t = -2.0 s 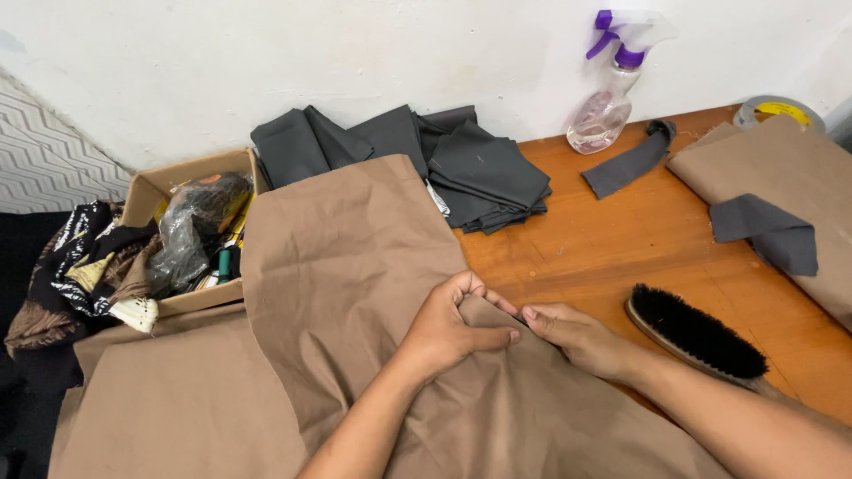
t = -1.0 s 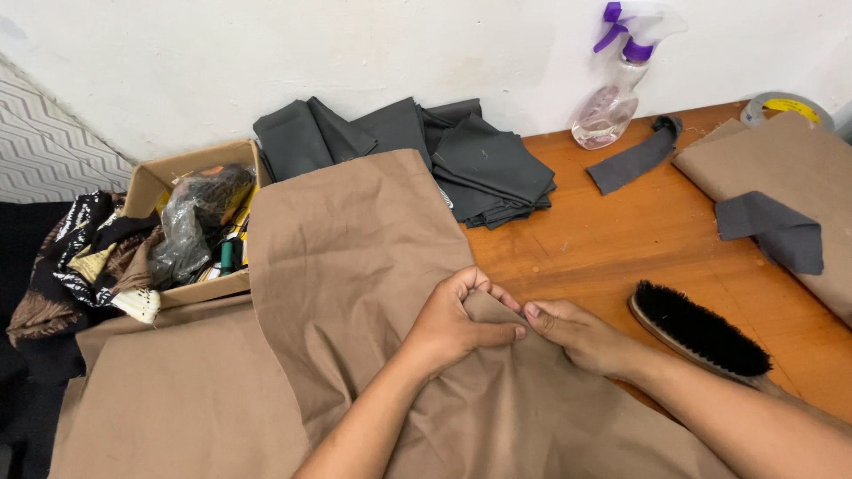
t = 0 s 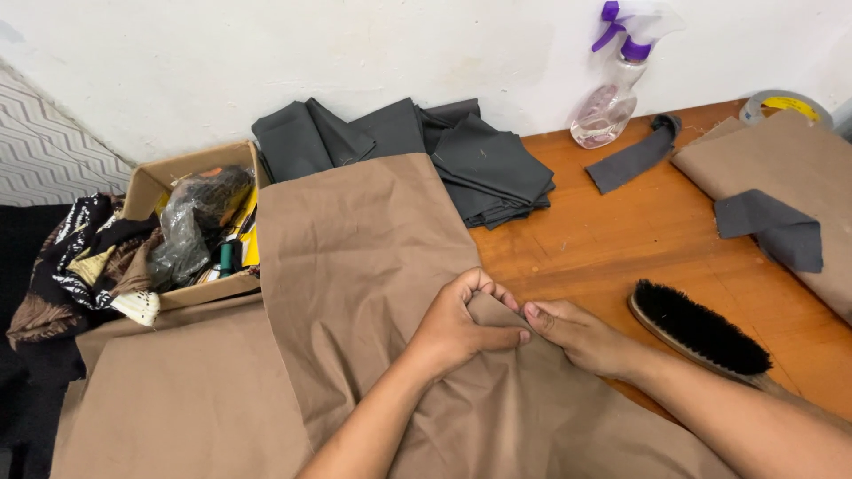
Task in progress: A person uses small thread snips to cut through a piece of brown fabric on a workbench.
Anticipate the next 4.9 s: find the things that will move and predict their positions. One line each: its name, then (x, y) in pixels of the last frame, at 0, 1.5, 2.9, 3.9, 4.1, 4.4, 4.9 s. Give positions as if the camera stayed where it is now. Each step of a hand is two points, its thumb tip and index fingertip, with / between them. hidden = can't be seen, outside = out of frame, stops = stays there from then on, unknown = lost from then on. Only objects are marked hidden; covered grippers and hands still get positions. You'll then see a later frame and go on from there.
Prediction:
left hand: (527, 339)/(492, 307) (529, 340)/(495, 309) (515, 327)/(496, 307) stops

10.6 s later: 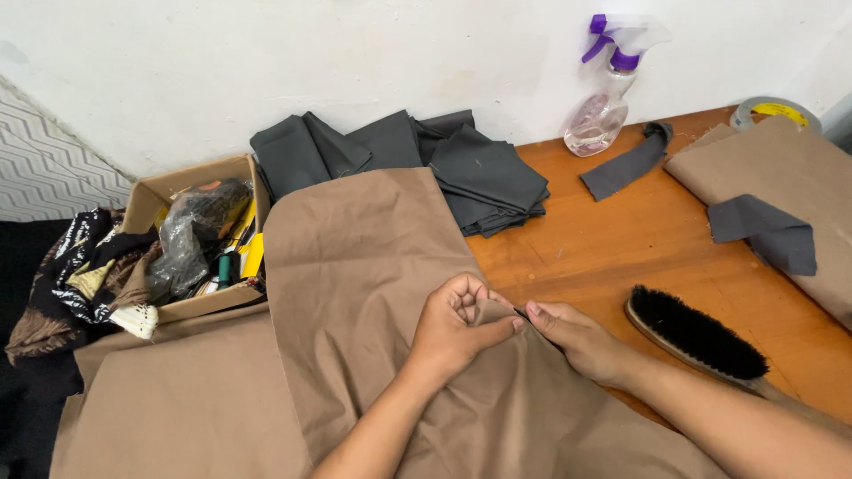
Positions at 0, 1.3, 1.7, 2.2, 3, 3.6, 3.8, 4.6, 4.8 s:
brown fabric piece: (403, 321) (401, 320) (445, 374) (437, 370) (434, 374) (440, 372) (434, 367) (446, 381) (446, 378)
black thread snips: (524, 313) (533, 318) (564, 310) (578, 369) (551, 337) (560, 303) (553, 299) (559, 300) (563, 301)
left hand: (521, 325)/(488, 308) (519, 322)/(485, 305) (497, 311)/(479, 294) (452, 277)/(472, 235) (399, 258)/(368, 222) (332, 228)/(332, 253) (316, 228)/(330, 229) (360, 255)/(352, 237) (331, 227)/(327, 220)
right hand: (521, 294)/(500, 337) (532, 291)/(507, 326) (529, 325)/(530, 327) (569, 418)/(579, 408) (525, 353)/(548, 376) (524, 331)/(515, 320) (535, 321)/(518, 304) stops

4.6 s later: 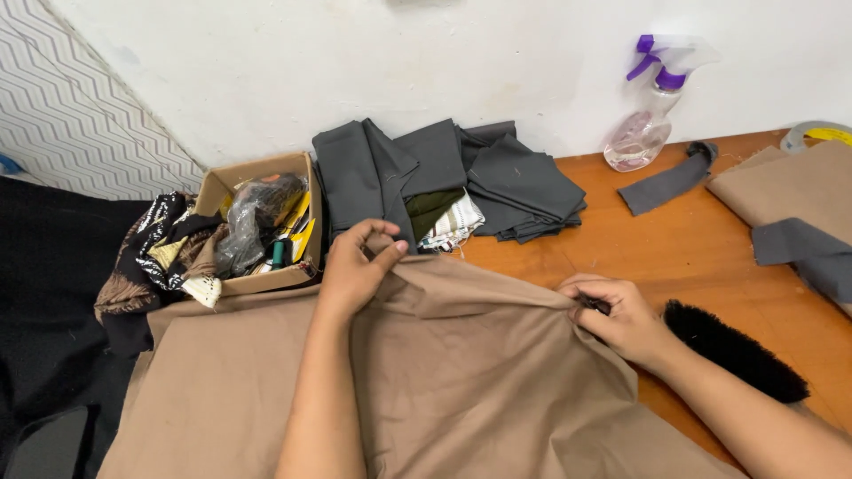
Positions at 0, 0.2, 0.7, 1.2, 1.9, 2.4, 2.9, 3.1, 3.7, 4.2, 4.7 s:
brown fabric piece: (479, 373) (480, 369) (501, 385) (499, 388) (498, 376) (487, 364) stops
black thread snips: (595, 305) (599, 306) (625, 290) (595, 289) (630, 271) (614, 284) (604, 290) (596, 304) (601, 302) (596, 298) (593, 304)
left hand: (407, 248)/(400, 231) (383, 219)/(381, 213) (418, 258)/(423, 240) (429, 277)/(424, 267) (415, 302)/(414, 237) (392, 230)/(403, 221) (413, 225)/(411, 214) (397, 217)/(406, 219) (404, 222)/(405, 217) (406, 212)/(396, 212) (429, 238)/(409, 238)
right hand: (568, 316)/(555, 311) (569, 317)/(556, 305) (593, 304)/(581, 305) (592, 299)/(558, 301) (591, 292)/(598, 278) (577, 291)/(575, 285) (570, 310)/(570, 291) (564, 333)/(562, 305) (559, 331)/(559, 304) (558, 331)/(560, 305) (552, 335)/(553, 305)

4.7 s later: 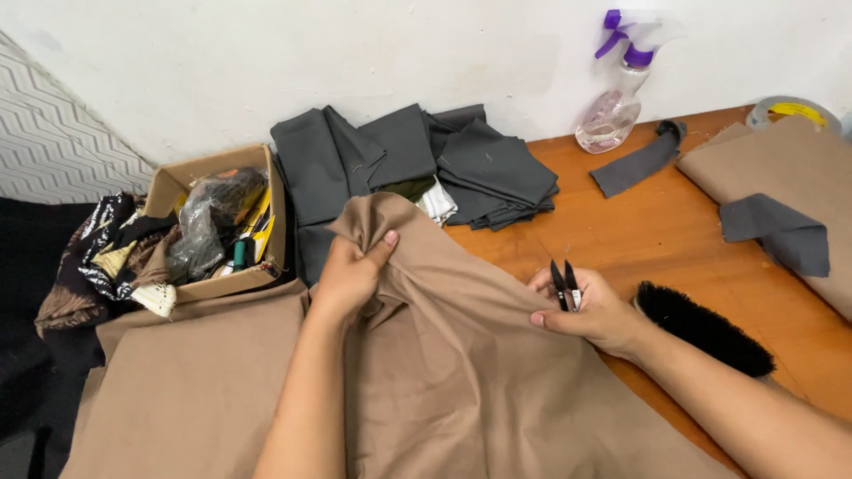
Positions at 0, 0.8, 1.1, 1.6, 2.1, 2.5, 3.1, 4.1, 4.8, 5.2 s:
brown fabric piece: (466, 357) (473, 357) (473, 358) (483, 361) (487, 363) stops
black thread snips: (564, 289) (558, 294) (559, 294) (560, 295) (560, 296) (541, 295) stops
left hand: (394, 228)/(376, 229) (416, 249)/(394, 234) (413, 217)/(398, 228) (458, 279)/(429, 254) (460, 260)/(439, 234) (455, 258)/(436, 237) (459, 257)/(440, 235) (458, 259)/(439, 234) (463, 254)/(442, 243) (465, 254)/(442, 242)
right hand: (525, 322)/(525, 292) (530, 331)/(528, 295) (531, 330)/(527, 295) (534, 328)/(529, 295) (563, 268)/(526, 286) (545, 281)/(506, 293) (541, 285)/(504, 306) (541, 282)/(513, 322) (539, 281)/(509, 317) (542, 284)/(517, 323)

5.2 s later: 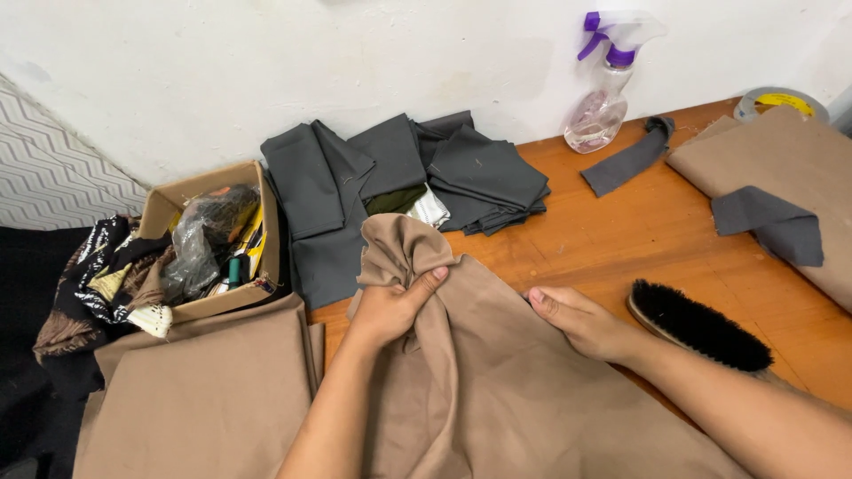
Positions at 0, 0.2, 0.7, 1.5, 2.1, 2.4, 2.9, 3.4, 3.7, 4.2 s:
brown fabric piece: (486, 370) (487, 369) (487, 368) (487, 368) (487, 367) (487, 367) (487, 368) (496, 371) (506, 385) (510, 386)
left hand: (454, 263)/(432, 251) (452, 264)/(430, 250) (452, 265)/(433, 249) (450, 264)/(430, 250) (451, 264)/(432, 256) (452, 261)/(433, 254) (447, 264)/(432, 258) (466, 272)/(455, 254) (468, 276)/(462, 260) (500, 309)/(491, 289)
right hand: (532, 289)/(509, 328) (531, 285)/(507, 326) (542, 290)/(511, 317) (530, 287)/(506, 328) (531, 282)/(508, 326) (527, 282)/(512, 331) (532, 280)/(503, 320) (538, 288)/(518, 300) (535, 297)/(514, 309) (516, 321)/(511, 309)

